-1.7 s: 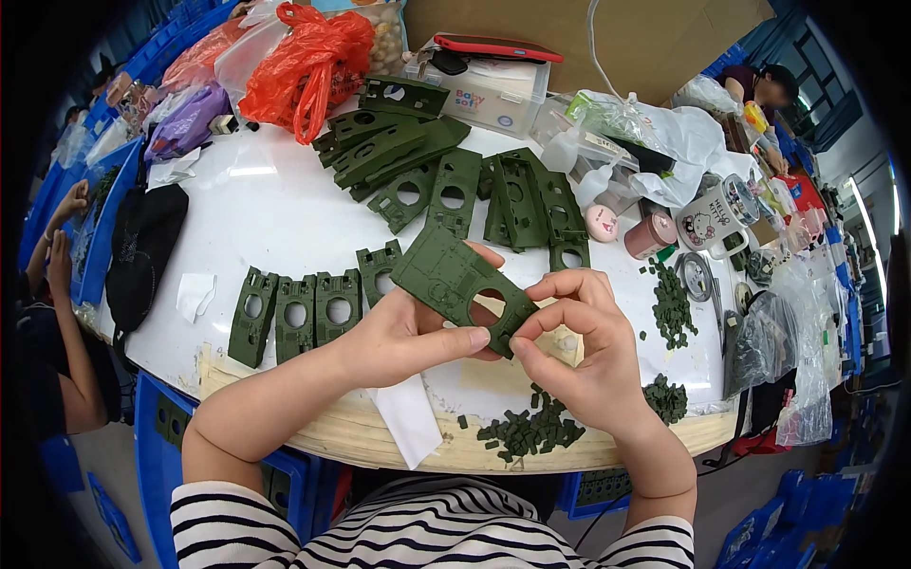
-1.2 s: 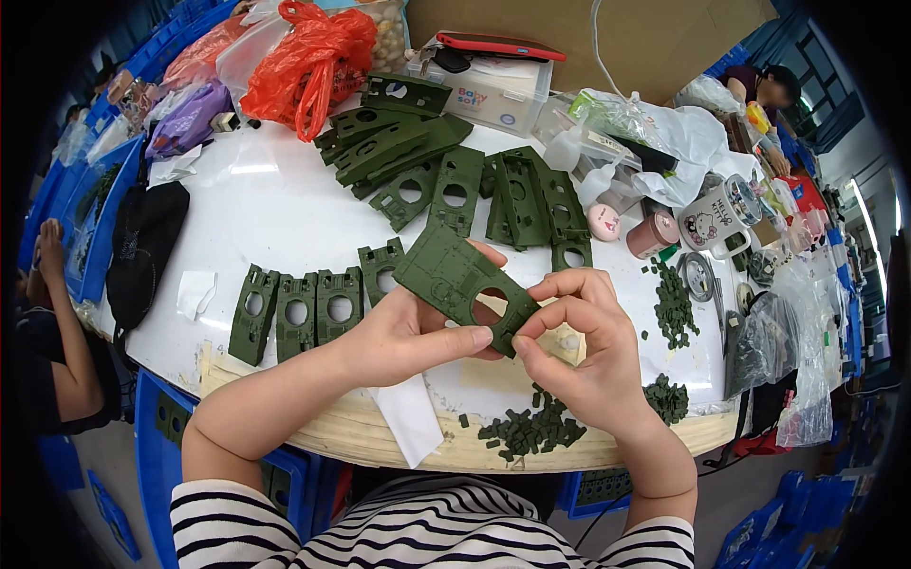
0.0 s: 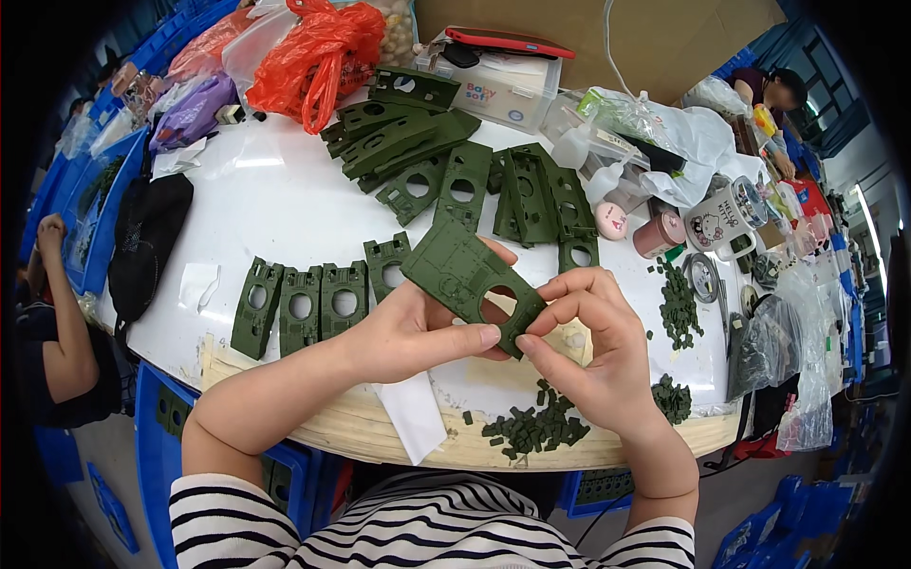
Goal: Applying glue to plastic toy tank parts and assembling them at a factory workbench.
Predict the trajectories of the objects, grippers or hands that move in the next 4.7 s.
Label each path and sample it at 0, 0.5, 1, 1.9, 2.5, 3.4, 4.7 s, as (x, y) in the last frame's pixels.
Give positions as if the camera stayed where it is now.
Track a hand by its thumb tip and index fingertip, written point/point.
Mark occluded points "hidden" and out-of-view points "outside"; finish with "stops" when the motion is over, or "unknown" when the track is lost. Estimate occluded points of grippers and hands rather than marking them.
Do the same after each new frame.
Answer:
green toy tank hull: (473, 284) (474, 285) (464, 269) (480, 271) (513, 329) (279, 185) (279, 198)
green toy tank hull: (389, 265) (389, 265) (389, 265) (389, 265) (389, 265) (389, 265) (459, 329)
left hand: (496, 333)/(508, 256) (494, 334)/(507, 256) (488, 309)/(496, 239) (490, 305)/(516, 245) (501, 351)/(530, 311) (279, 217)/(259, 194) (451, 358)/(483, 293)
right hand: (529, 345)/(541, 333) (534, 341)/(542, 330) (531, 343)/(534, 317) (565, 326)/(579, 284) (560, 309)/(567, 274) (560, 312)/(566, 294) (665, 273)/(669, 268)

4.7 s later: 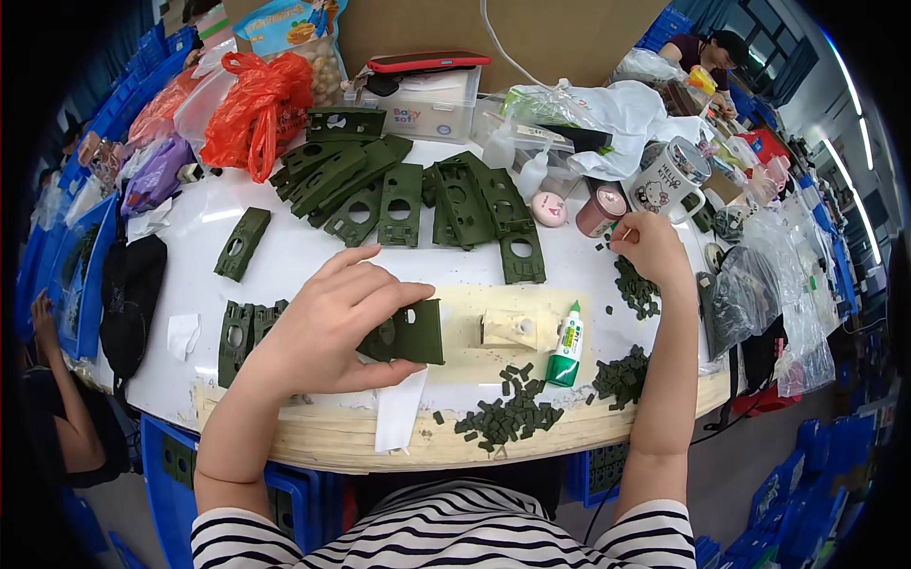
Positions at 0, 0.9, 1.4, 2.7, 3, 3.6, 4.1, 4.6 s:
green toy tank hull: (403, 331) (408, 311) (420, 355) (429, 364) (426, 364) (428, 364) (428, 363) (429, 351)
small green hatch piece: (621, 236) (520, 282) (494, 308) hidden (456, 337) (454, 337) (455, 338) hidden
left hand: (407, 362)/(421, 297) (414, 304)/(424, 269) (434, 358)/(453, 320) (451, 373)/(463, 333) (451, 374)/(461, 334) (450, 374)/(460, 336) (450, 376)/(462, 332) (404, 309)/(457, 306)
right hand: (618, 248)/(620, 242) (531, 286)/(520, 272) (503, 303)/(494, 301) unknown

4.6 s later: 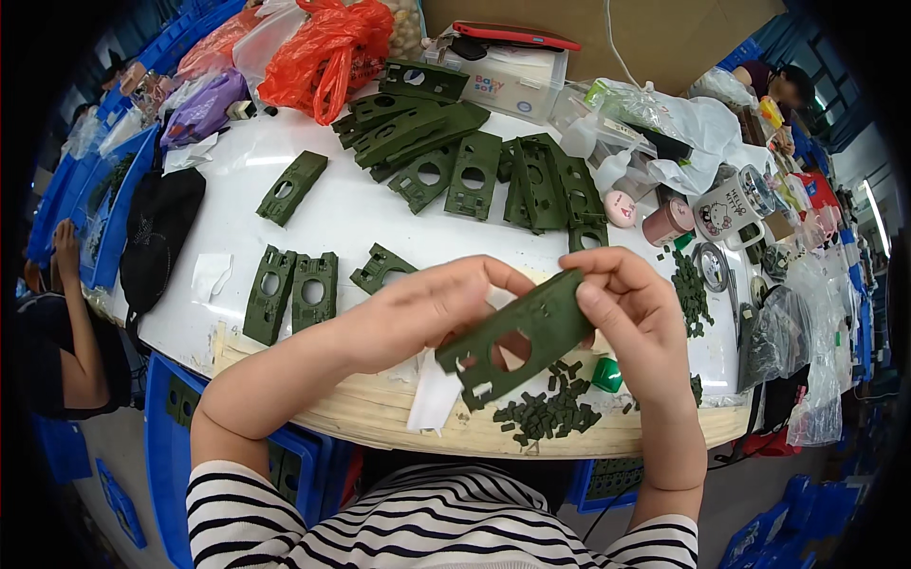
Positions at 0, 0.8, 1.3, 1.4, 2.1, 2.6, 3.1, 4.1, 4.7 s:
green toy tank hull: (515, 339) (449, 236) (462, 264) (463, 266) (494, 295) (512, 340) (513, 354) (510, 344) (518, 371)
tiny green plastic part: hidden hidden hidden hidden (542, 337) (537, 323) (523, 336) (522, 333) hidden
left hand: (485, 286)/(528, 291) (454, 221)/(483, 200) (479, 248)/(477, 229) (480, 251)/(477, 229) (498, 299)/(507, 244) (519, 357)/(533, 295) (523, 370)/(538, 302) (518, 373)/(530, 293) (523, 380)/(544, 317)
right hand: (588, 291)/(570, 263) (499, 409)/(500, 384) (501, 405)/(510, 391) (499, 409)/(508, 395) (548, 350)/(543, 332) (549, 337)/(555, 325) (536, 346)/(544, 335) (533, 343)/(545, 335) (565, 327)/(587, 318)

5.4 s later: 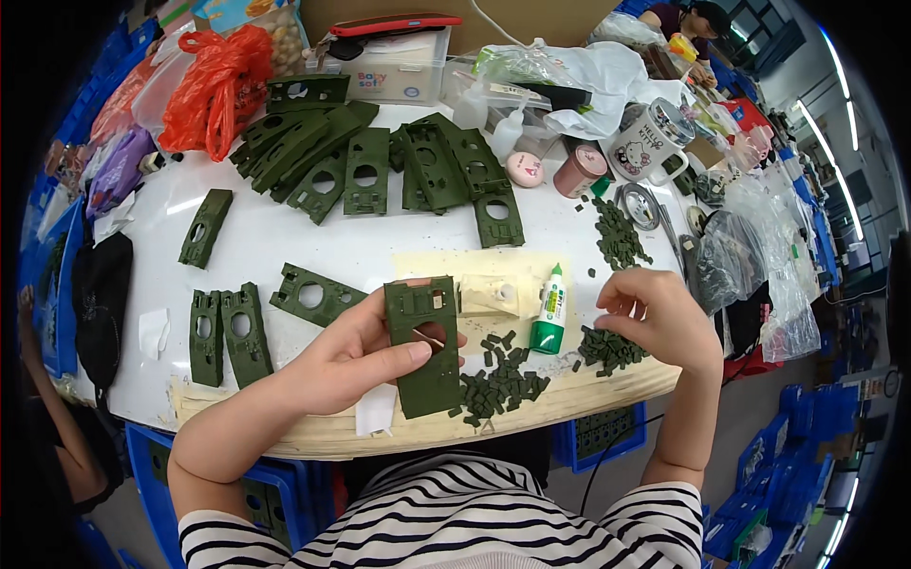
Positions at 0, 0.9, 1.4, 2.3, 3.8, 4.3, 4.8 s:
green toy tank hull: (424, 346) (419, 339) (411, 323) (391, 371) (386, 382) (384, 364) (378, 359)
tiny green plastic part: hidden (579, 257) (481, 273) (453, 353) (444, 372) (439, 342) (436, 344)
left hand: (425, 348)/(442, 288) (421, 337)/(439, 278) (410, 307)/(431, 276) (413, 360)/(439, 337) (413, 370)/(436, 355) (401, 351)/(430, 329) (405, 339)/(437, 321)
right hand: (605, 318)/(612, 306) (589, 267)/(594, 262) (499, 280)/(491, 265) (474, 357)/(471, 346) (464, 377)/(464, 363) (466, 353)/(452, 338) (467, 356)/(445, 342)

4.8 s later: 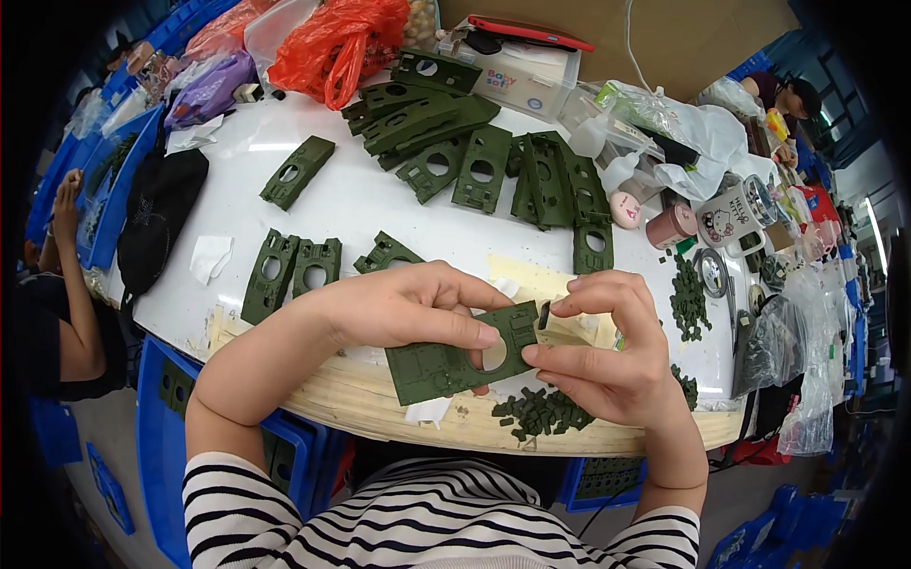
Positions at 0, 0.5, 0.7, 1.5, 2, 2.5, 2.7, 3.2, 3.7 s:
green toy tank hull: (463, 353) (465, 353) (468, 352) (469, 355) (475, 352) (510, 318) (512, 325) (509, 318) (280, 157)
left hand: (502, 340)/(526, 331) (502, 342)/(525, 324) (501, 338)/(524, 319) (503, 346)/(527, 326) (503, 343)/(530, 321) (509, 320)/(516, 277) (513, 328)/(518, 283) (510, 315)/(516, 275) (278, 150)/(283, 130)
right hand: (547, 372)/(538, 354) (545, 373)/(541, 357) (546, 370)/(543, 347) (547, 374)/(542, 352) (549, 368)/(546, 332) (566, 322)/(576, 265) (567, 321)/(574, 268) (570, 317)/(578, 269) (583, 310)/(588, 283)

